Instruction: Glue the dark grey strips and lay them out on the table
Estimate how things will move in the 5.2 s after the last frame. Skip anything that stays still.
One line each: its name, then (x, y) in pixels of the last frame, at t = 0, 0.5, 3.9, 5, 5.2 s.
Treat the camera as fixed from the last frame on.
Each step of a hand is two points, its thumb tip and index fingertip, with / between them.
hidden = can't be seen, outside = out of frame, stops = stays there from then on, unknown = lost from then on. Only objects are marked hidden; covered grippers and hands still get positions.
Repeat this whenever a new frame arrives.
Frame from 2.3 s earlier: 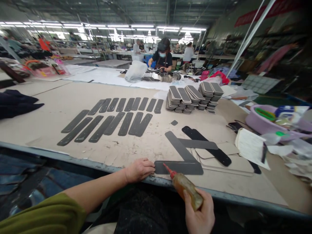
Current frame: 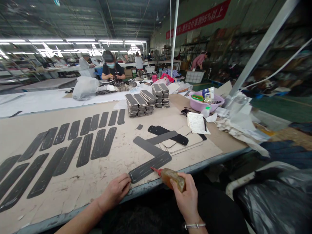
glue squeeze bottle with red nozzle: (170, 177) (180, 171) (183, 174) (173, 177) (163, 178)
dark grey strip: (150, 167) (150, 167) (122, 135) (120, 138) (120, 138)
dark grey strip: (148, 147) (148, 147) (148, 147) (150, 162) (150, 164)
left hand: (129, 182)/(132, 183) (129, 182)/(132, 183) (119, 144)/(119, 144) (125, 174)/(125, 170) (123, 179)/(127, 174)
right hand: (176, 180)/(179, 176) (184, 172)/(189, 170) (187, 175)/(192, 172) (176, 179)/(182, 174) (165, 182)/(171, 176)

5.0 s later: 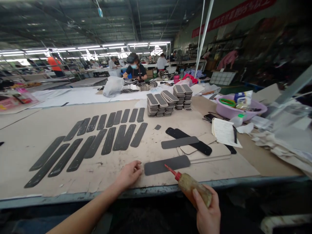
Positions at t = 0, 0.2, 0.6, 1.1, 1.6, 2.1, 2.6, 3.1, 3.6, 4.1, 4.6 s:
glue squeeze bottle with red nozzle: (192, 188) (181, 186) (164, 182) (178, 182) (205, 184) (177, 185) (163, 190) (195, 192) (180, 189) (201, 192) (208, 193)
left hand: (141, 170)/(141, 166) (139, 175)/(143, 172) (142, 179)/(147, 178) stops
right hand: (196, 191)/(203, 187) (183, 191)/(190, 186) (166, 186)/(171, 182) (180, 186)/(185, 183) (205, 185)/(214, 187) (178, 187)/(186, 183) (165, 192)/(171, 187) (197, 193)/(206, 192) (183, 193)/(189, 189) (202, 195)/(211, 193) (209, 194)/(220, 193)

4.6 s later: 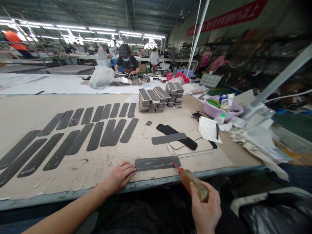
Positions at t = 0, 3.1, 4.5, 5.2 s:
glue squeeze bottle with red nozzle: (192, 183) hidden (171, 182) (162, 179)
dark grey strip: (157, 163) (141, 126) stops
dark grey strip: (169, 138) (169, 138) (163, 169) (161, 166)
left hand: (133, 173)/(137, 171) (146, 138)/(146, 136) (139, 172)/(140, 173) (139, 173)/(141, 173)

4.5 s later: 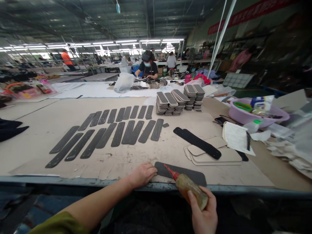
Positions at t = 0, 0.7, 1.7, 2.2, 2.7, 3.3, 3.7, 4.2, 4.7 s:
glue squeeze bottle with red nozzle: (190, 189) (180, 184) (194, 191) (175, 189) (214, 202) (185, 188) (207, 196) (222, 199) (226, 208)
right hand: (191, 192)/(199, 188) (181, 189)/(188, 185) (195, 194)/(205, 191) (176, 191)/(183, 186) (214, 204)/(226, 205) (189, 192)/(194, 188) (208, 199)/(217, 198) (224, 202)/(234, 204) (228, 210)/(239, 211)

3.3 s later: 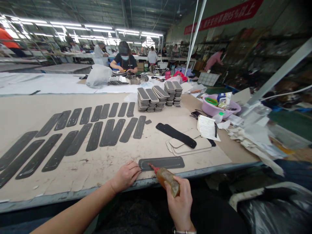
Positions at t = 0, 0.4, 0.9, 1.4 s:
glue squeeze bottle with red nozzle: (167, 179) (185, 182) (197, 182) (200, 189)
right hand: (170, 183)/(175, 178) (186, 185)/(193, 182) (198, 184)/(206, 183) (201, 190)/(210, 188)

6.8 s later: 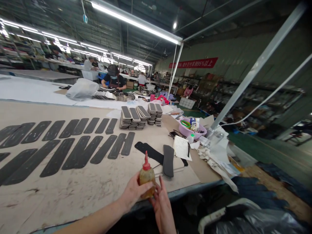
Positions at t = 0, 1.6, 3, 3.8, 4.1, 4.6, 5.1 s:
glue squeeze bottle with red nozzle: (147, 180) (180, 189) (162, 190) (125, 200) (115, 200) (121, 196) (149, 191)
dark grey strip: hidden (165, 153) (123, 183) stops
left hand: (153, 183)/(151, 174) (161, 155)/(163, 157) outside (95, 199)/(99, 200) stops
right hand: (164, 190)/(163, 177) (185, 196)/(183, 188) (166, 195)/(167, 190) (127, 202)/(133, 195) (120, 201)/(122, 195) (125, 198)/(127, 193) (150, 191)/(155, 189)

